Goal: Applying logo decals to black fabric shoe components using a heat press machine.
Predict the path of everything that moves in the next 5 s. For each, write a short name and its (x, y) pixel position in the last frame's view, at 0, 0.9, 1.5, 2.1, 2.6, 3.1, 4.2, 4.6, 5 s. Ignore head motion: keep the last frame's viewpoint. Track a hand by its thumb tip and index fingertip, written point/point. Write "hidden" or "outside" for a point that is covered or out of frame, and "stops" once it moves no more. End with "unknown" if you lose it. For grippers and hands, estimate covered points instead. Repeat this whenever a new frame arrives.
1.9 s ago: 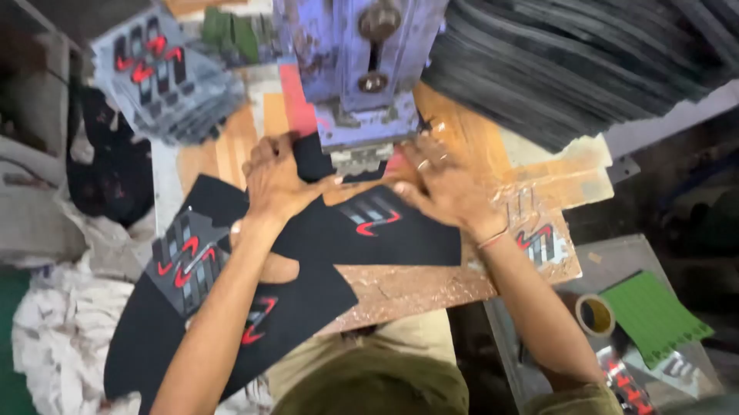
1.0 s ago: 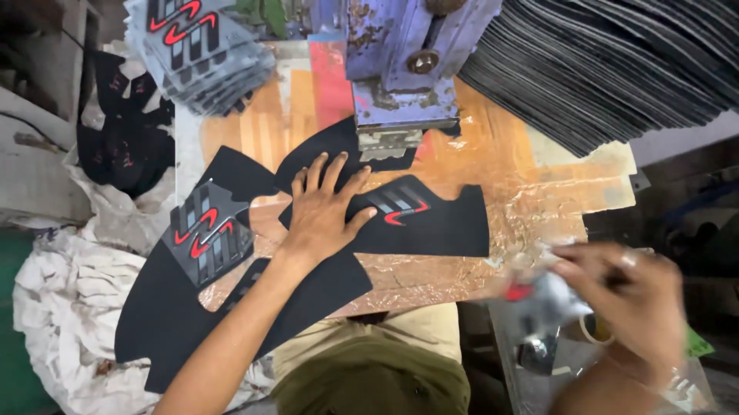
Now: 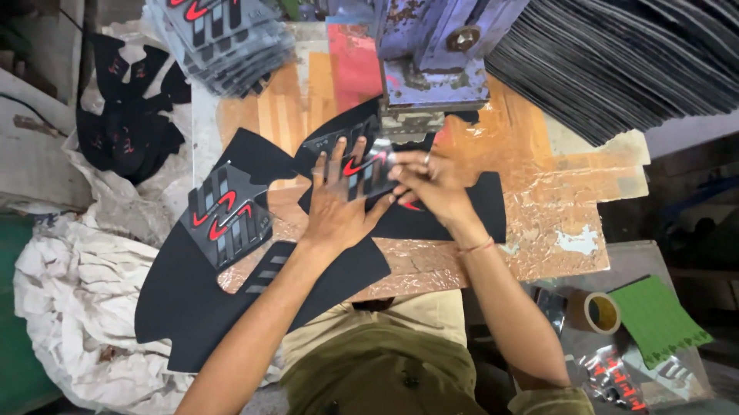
black fabric shoe upper: (204, 297) (204, 297) (204, 297) (204, 297) (204, 297) (255, 338) (235, 323) (241, 317) (260, 299)
black fabric shoe upper: (387, 213) (379, 200) (375, 192) (379, 188) (380, 187) (363, 193) stops
clear logo decal sheet: (225, 214) (225, 214) (225, 214) (225, 214) (225, 214) (247, 248) (253, 239) (290, 238) (470, 268)
clear logo decal sheet: (360, 165) (427, 142) (427, 141) (431, 141) (436, 125) hidden hidden hidden hidden
left hand: (390, 198)/(375, 158) (391, 197)/(378, 159) (388, 196)/(367, 148) (388, 196)/(370, 149) (380, 203)/(362, 148) (243, 265)/(226, 242) (284, 273)/(181, 232) (279, 274)/(232, 223) (272, 265)/(221, 212)
right hand: (397, 171)/(394, 157) (431, 146)/(437, 133) (429, 144)/(435, 129) (430, 146)/(436, 130) (439, 143)/(442, 128) (405, 244)/(403, 221) (267, 215)/(251, 193) (318, 249)/(307, 243) (459, 287)/(464, 272)

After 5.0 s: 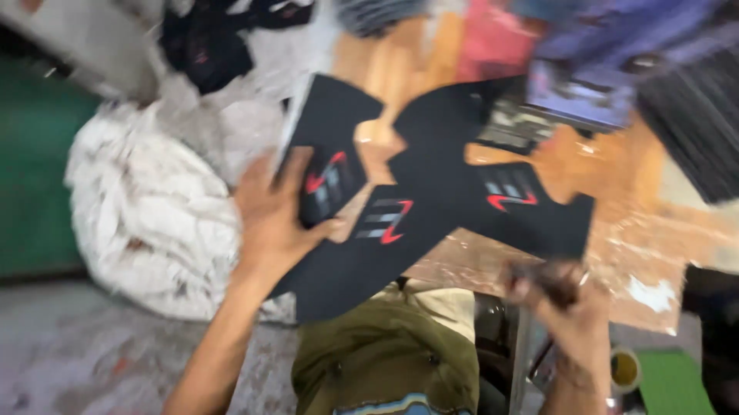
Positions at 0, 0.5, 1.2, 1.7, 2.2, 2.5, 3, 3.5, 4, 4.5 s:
black fabric shoe upper: (460, 173) (460, 173) (442, 159) (297, 190) (324, 227) (416, 232) stops
black fabric shoe upper: hidden hidden hidden hidden hidden (493, 205) (473, 210) (462, 173) (471, 180) (460, 173)
clear logo decal sheet: (543, 280) (587, 202) (615, 233) (673, 258) (673, 258) (673, 258) (673, 258) (673, 258) (644, 244) (598, 240)
clear logo decal sheet: hidden hidden hidden (282, 144) (295, 152) (313, 156) stops
right hand: (521, 295)/(530, 281) (613, 222)/(636, 202) (646, 236)/(657, 223) outside unknown

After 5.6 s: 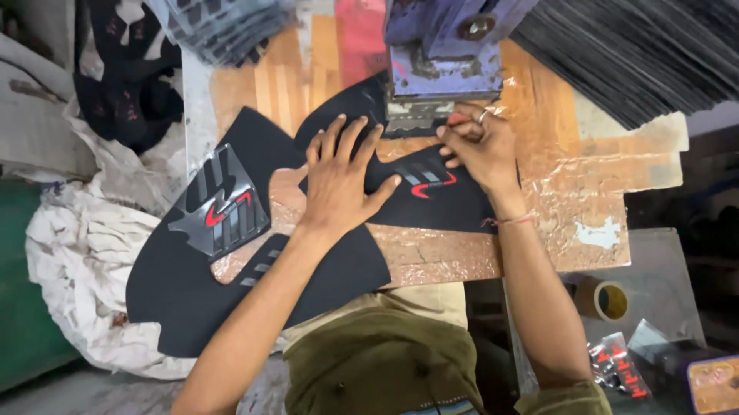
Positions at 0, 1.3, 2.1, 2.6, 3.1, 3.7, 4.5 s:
black fabric shoe upper: (202, 288) (217, 294) (245, 322) (254, 313) (231, 317) hidden hidden
clear logo decal sheet: (222, 205) (229, 185) (253, 239) (251, 192) (338, 328) hidden hidden
clear logo decal sheet: (206, 6) (206, 6) (206, 6) (206, 6) (206, 6) outside (287, 81)
left hand: (395, 178)/(377, 126) (276, 189)/(226, 135) (252, 243)/(200, 201) (277, 253)/(197, 207) (208, 278)/(164, 235) (218, 56)/(178, 17) (313, 148)/(311, 145)
right hand: (443, 129)/(451, 109) (460, 199)/(467, 185) (272, 209)/(265, 199) (302, 179)/(304, 173) (350, 364)/(350, 353) (495, 235)/(498, 227) (487, 228)/(460, 207)

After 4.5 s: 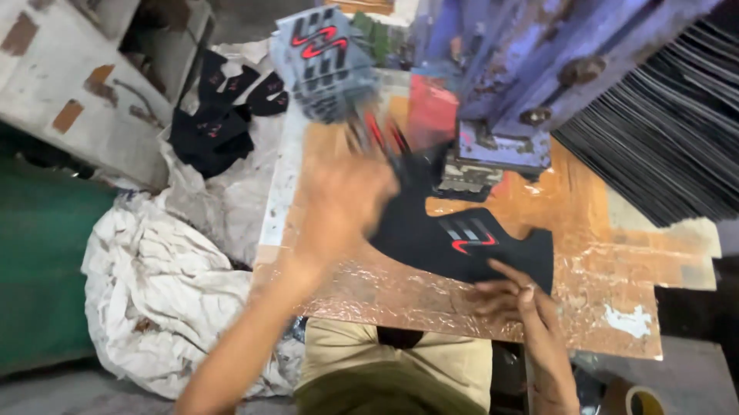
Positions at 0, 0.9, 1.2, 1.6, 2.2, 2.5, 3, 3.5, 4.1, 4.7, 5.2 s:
black fabric shoe upper: (427, 228) (327, 233) (295, 250) (335, 277) (274, 274) stops
black fabric shoe upper: hidden hidden hidden hidden (445, 248) (431, 214) (435, 224) (419, 224) (424, 217) (426, 214) (431, 215)
clear logo decal sheet: hidden (338, 170) (291, 207) (296, 217) stops
clear logo decal sheet: (379, 136) (608, 272) (608, 272) (608, 272) (608, 272) (608, 272) (585, 264) (460, 231) (491, 180) (495, 176) (500, 181)
left hand: (386, 190)/(385, 187) (339, 157)/(320, 148) (285, 203)/(244, 187) (392, 208)/(381, 154) (445, 238)/(419, 175) (438, 181)/(413, 129) (441, 201)/(439, 164) (436, 227)/(440, 184) (438, 226)/(427, 177) stops

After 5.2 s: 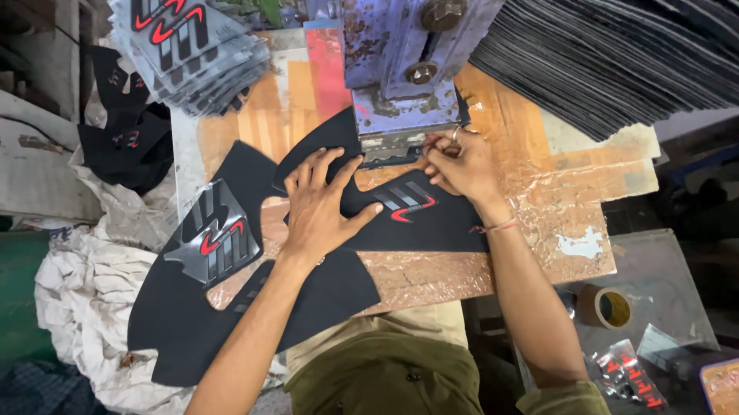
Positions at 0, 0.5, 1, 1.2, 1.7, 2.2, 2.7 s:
black fabric shoe upper: (202, 314) (206, 319) (231, 350) (235, 343) (250, 328) (262, 327) (127, 305)
black fabric shoe upper: (364, 198) (350, 216) stops
clear logo decal sheet: (215, 235) (226, 228) (241, 257) (251, 254) (280, 259) outside hidden
left hand: (378, 210)/(357, 161) (221, 223)/(183, 202) (243, 252)/(212, 233) (270, 276)/(196, 230) (289, 283)/(242, 233) (290, 288)/(252, 227) (87, 299)/(88, 295)
right hand: (429, 151)/(425, 144) (480, 244)/(485, 233) (276, 229)/(266, 194) (269, 229)/(265, 216) (321, 258)/(317, 254) outside (349, 406)/(335, 380)

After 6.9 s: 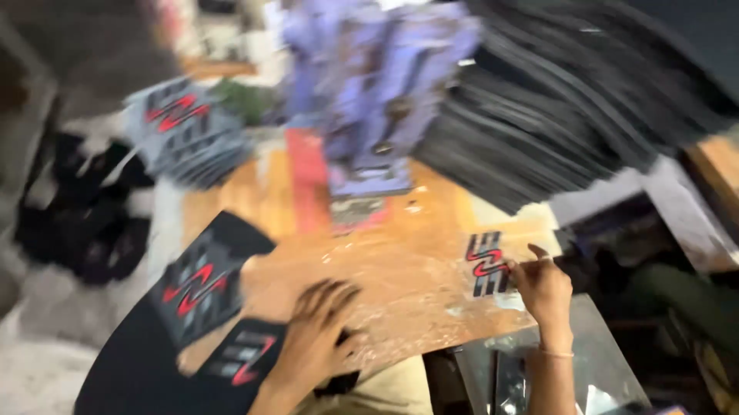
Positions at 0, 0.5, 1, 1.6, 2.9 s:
black fabric shoe upper: hidden hidden hidden (353, 311) (330, 269)
clear logo decal sheet: (487, 263) (504, 255) (504, 255) (504, 255) (480, 266)
left hand: (363, 333)/(359, 290) (366, 319)/(363, 285) (360, 297)/(350, 251) (366, 306)/(346, 237) (344, 269)/(337, 231)
right hand: (516, 260)/(530, 244) (670, 41)/outside unknown

